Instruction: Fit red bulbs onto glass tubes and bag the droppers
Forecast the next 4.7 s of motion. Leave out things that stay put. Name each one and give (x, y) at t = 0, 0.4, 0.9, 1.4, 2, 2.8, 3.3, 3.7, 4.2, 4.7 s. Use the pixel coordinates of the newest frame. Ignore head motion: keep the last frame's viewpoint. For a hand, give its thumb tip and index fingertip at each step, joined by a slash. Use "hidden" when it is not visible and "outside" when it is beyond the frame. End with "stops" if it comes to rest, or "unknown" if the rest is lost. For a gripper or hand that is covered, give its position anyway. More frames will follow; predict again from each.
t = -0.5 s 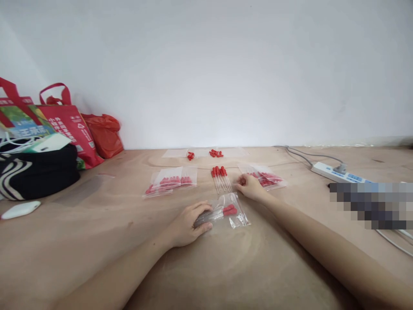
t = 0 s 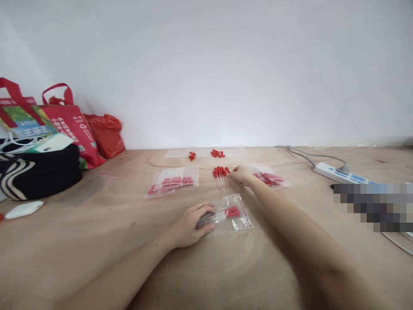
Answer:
glass dropper with red bulb: (230, 177) (257, 191) (234, 204) (226, 208) hidden hidden hidden hidden hidden hidden
glass dropper with red bulb: (226, 179) (226, 179) (226, 179) (226, 179) (232, 172) (251, 198) (234, 210) (230, 210) (228, 211) hidden
right hand: (229, 176)/(232, 173) (253, 184)/(262, 176) (240, 202)/(240, 197) (234, 202)/(236, 207) (230, 175)/(230, 166) (261, 182)/(257, 183) (240, 208)/(242, 204) (236, 207)/(241, 207) (236, 208)/(236, 210) (229, 178)/(229, 174)

